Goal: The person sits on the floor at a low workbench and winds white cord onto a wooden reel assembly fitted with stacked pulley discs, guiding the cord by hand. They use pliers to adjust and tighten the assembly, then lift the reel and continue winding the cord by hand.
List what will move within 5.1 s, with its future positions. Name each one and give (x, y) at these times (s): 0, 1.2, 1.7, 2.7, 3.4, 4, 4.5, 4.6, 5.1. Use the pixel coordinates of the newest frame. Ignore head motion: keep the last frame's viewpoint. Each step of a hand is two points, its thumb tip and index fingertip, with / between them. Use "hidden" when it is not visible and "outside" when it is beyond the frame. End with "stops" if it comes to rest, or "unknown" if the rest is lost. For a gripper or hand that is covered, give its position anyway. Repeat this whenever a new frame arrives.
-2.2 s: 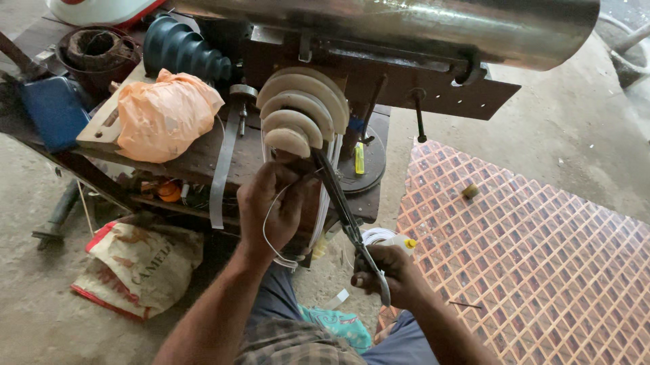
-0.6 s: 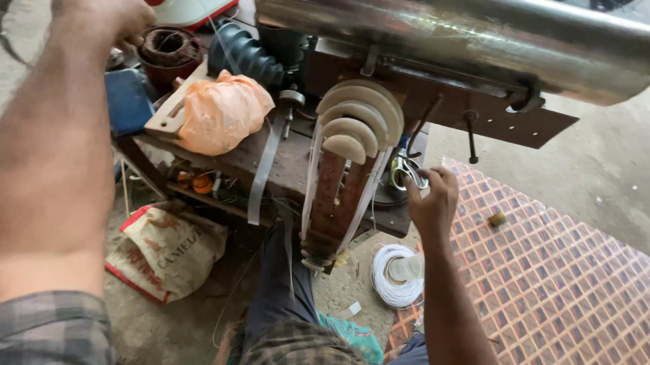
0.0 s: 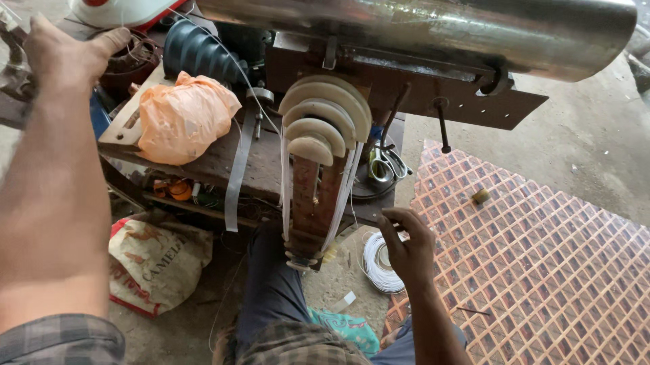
wooden reel assembly with stacked pulley discs: (316, 180) (318, 171) (355, 233) outside (437, 319) (396, 255) (391, 285) (386, 281) (368, 268)
dark metal pliers: hidden hidden (304, 171) (513, 266) (503, 250) (463, 206) (474, 205) (461, 192) (565, 102)
long wound loop of white cord: (343, 193) (289, 208) (375, 234) outside (410, 327) (363, 241) (370, 260) (355, 258) (333, 272)
short single strand of white cord: (229, 53) (227, 73) stops
left hand: (101, 13)/(70, 20) (359, 152)/(321, 128) (356, 250)/(366, 226) unknown
right hand: (381, 217)/(384, 209) (331, 175)/(332, 163) (343, 203)/(325, 187) (469, 322)/(473, 293) (453, 286)/(503, 227) (394, 225)/(436, 180) (391, 206)/(462, 158) (408, 191)/(452, 160) (569, 64)/(616, 57)

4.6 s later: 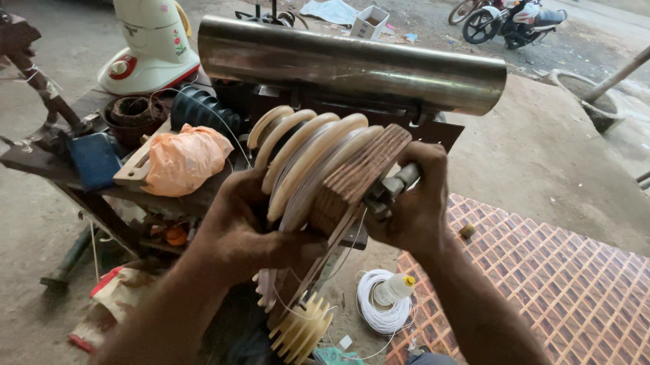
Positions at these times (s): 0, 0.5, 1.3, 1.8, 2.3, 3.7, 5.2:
wooden reel assembly with stacked pulley discs: (317, 228) (310, 220) (313, 223) (309, 227) (305, 223) (310, 213) (287, 198)
dark metal pliers: (391, 189) (450, 121) (383, 182) (390, 170) (400, 150) (418, 105) (327, 201)
long wound loop of white cord: (295, 213) (286, 224) (288, 207) (280, 214) (272, 210) (277, 202) (249, 193)
left hand: (305, 251)/(319, 197) (333, 203)/(340, 168) (309, 232)/(322, 187) (305, 254)/(319, 189) (303, 258)/(314, 197) (303, 237)/(310, 187) (279, 218)/(283, 170)
right hand: (356, 194)/(380, 165) (450, 97)/(471, 89) (364, 205)/(373, 166) (362, 200)/(381, 152) (410, 113)/(433, 94) (453, 38)/(470, 1) (354, 138)/(355, 141)

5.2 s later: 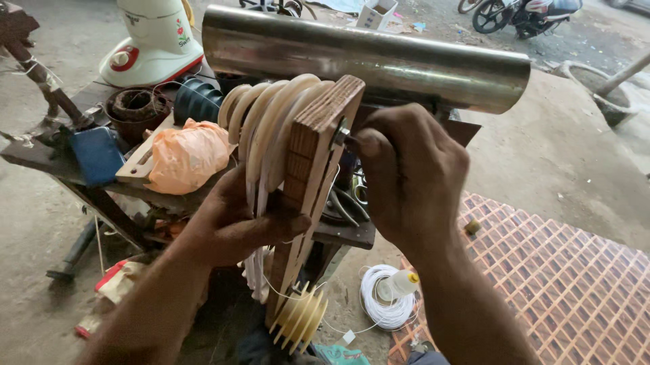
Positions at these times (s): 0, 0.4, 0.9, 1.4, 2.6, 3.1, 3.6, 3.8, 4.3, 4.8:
wooden reel assembly with stacked pulley discs: (298, 203) (299, 205) (307, 209) (306, 204) (305, 204) (302, 200) (293, 198) (300, 204) (292, 202) (311, 220)
long wound loop of white cord: (258, 198) (257, 201) (271, 204) (267, 199) (264, 199) (259, 195) (250, 198) (253, 199) (248, 202) (282, 205)
left hand: (290, 224)/(293, 172) (297, 225)/(297, 182) (308, 227)/(309, 186) (305, 217)/(306, 182) (304, 219)/(303, 177) (301, 214)/(302, 175) (288, 215)/(291, 167) (290, 231)/(296, 181) (287, 221)/(289, 173) (321, 221)/(320, 184)
right hand: (372, 143)/(372, 145) (339, 137)/(349, 134) (353, 136)/(362, 135) (345, 139)/(354, 138) (358, 141)/(363, 133) (336, 194)/(332, 178) (353, 184)/(345, 176) (352, 173)/(346, 167) (348, 196)/(338, 173) (378, 128)/(345, 104)

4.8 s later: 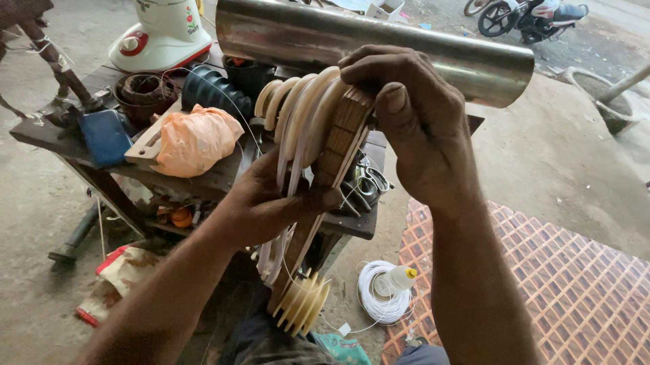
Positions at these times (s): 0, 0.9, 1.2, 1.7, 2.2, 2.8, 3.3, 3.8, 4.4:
wooden reel assembly with stacked pulley discs: (317, 193) (342, 197) (351, 204) (356, 204) (348, 210) (354, 210) (376, 206) (393, 216) (396, 218)
long wound loop of white cord: (288, 182) (329, 197) (336, 209) (347, 209) (334, 213) (337, 212) (363, 220) (375, 236) (383, 234)
left hand: (325, 198)/(325, 164) (363, 222)/(357, 159) (312, 177)/(325, 151) (344, 130)/(342, 111) (316, 133)/(327, 129) (322, 136)/(327, 142) (319, 157)/(333, 136) (341, 228)/(344, 227) (349, 223)/(354, 211)
right hand: (386, 96)/(355, 78) (367, 127)/(404, 79) (394, 136)/(424, 93) (423, 153)/(430, 100) (398, 167)/(418, 112) (405, 156)/(423, 108) (454, 156)/(468, 109) (492, 176)/(498, 134) (494, 180)/(507, 134)

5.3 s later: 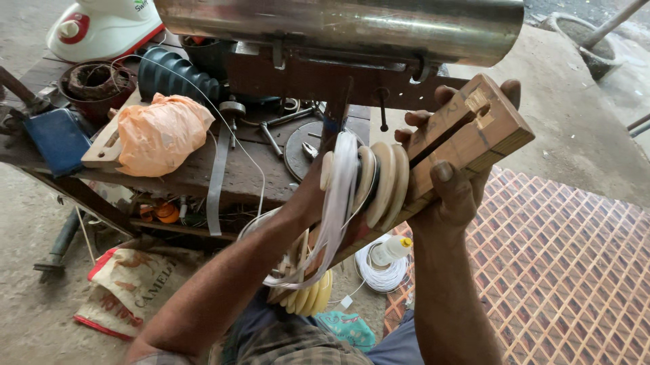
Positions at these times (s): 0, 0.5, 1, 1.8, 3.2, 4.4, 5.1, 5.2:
wooden reel assembly with stacked pulley discs: (386, 193) (380, 200) (343, 173) (337, 166) stops
long wound loop of white cord: (310, 218) (324, 210) (203, 194) (249, 228) (466, 243) (454, 296) (472, 291) (468, 290)
left hand: (369, 182)/(372, 163) (325, 126)/(326, 127) (219, 92)/(209, 101) (237, 148)/(224, 141) (345, 321)/(347, 306) (537, 232)/(512, 234) (528, 214)/(541, 225) (540, 224)/(536, 238)
right hand: (439, 166)/(496, 93) (433, 163)/(486, 96) (376, 104)/(411, 50) (390, 232)/(374, 157) outside/(612, 223) (542, 265)/(541, 244) (550, 255)/(552, 244) (546, 255)/(547, 244)

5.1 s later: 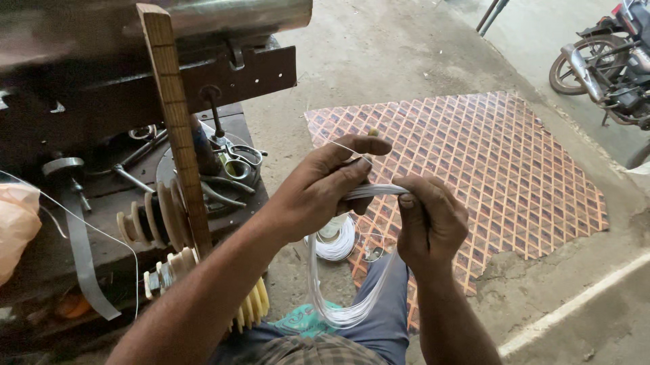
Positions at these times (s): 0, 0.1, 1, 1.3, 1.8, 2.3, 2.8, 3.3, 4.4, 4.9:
long wound loop of white cord: (355, 253) (354, 254) (376, 237) (370, 220) (352, 253) (342, 258) (321, 236) (272, 189) (262, 163) (262, 163)
left hand: (367, 164)/(386, 167) (381, 168)/(390, 178) (379, 237)/(385, 229) (382, 318)/(377, 312) (366, 212)/(365, 192) (334, 183)/(325, 163) (282, 316)/(269, 303) (32, 340)/outside (175, 255)/(131, 190) (192, 255)/(195, 244)
right hand: (406, 188)/(404, 177) (404, 189)/(402, 178) (393, 174)/(394, 164) (404, 174)/(404, 166) (378, 200)/(375, 190) (366, 200)/(362, 191) (313, 182)/(304, 174) (244, 103)/(235, 99) (212, 204)/(196, 198) (211, 204)/(196, 205)

